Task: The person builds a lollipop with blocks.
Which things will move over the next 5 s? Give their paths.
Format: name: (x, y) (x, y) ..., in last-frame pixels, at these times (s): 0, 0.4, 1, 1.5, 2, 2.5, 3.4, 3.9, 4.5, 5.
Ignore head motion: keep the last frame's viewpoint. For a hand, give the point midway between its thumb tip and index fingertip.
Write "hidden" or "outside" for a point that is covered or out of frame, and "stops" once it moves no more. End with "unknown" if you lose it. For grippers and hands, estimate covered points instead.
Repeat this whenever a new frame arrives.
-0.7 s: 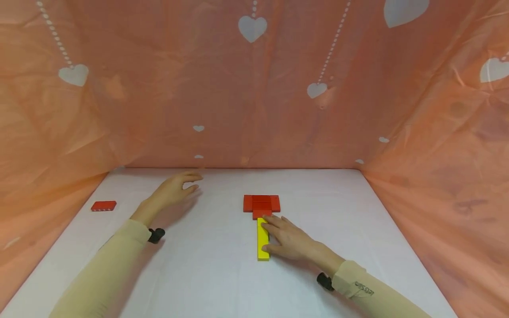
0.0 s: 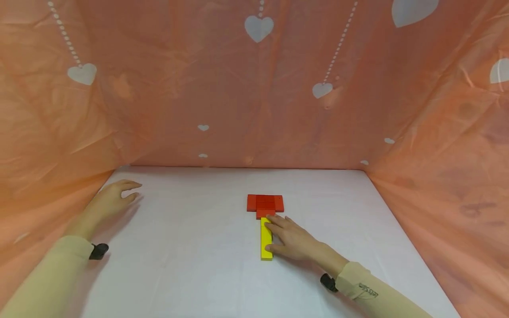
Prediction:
small red block: (110, 203) (111, 203) (111, 203) (112, 205) (119, 202) (147, 190) (216, 181) (248, 180) (264, 185) (267, 190)
left hand: (137, 191) (116, 198) (106, 206) (107, 209) (116, 205) (146, 194) (211, 183) (244, 183) (260, 187) (264, 191)

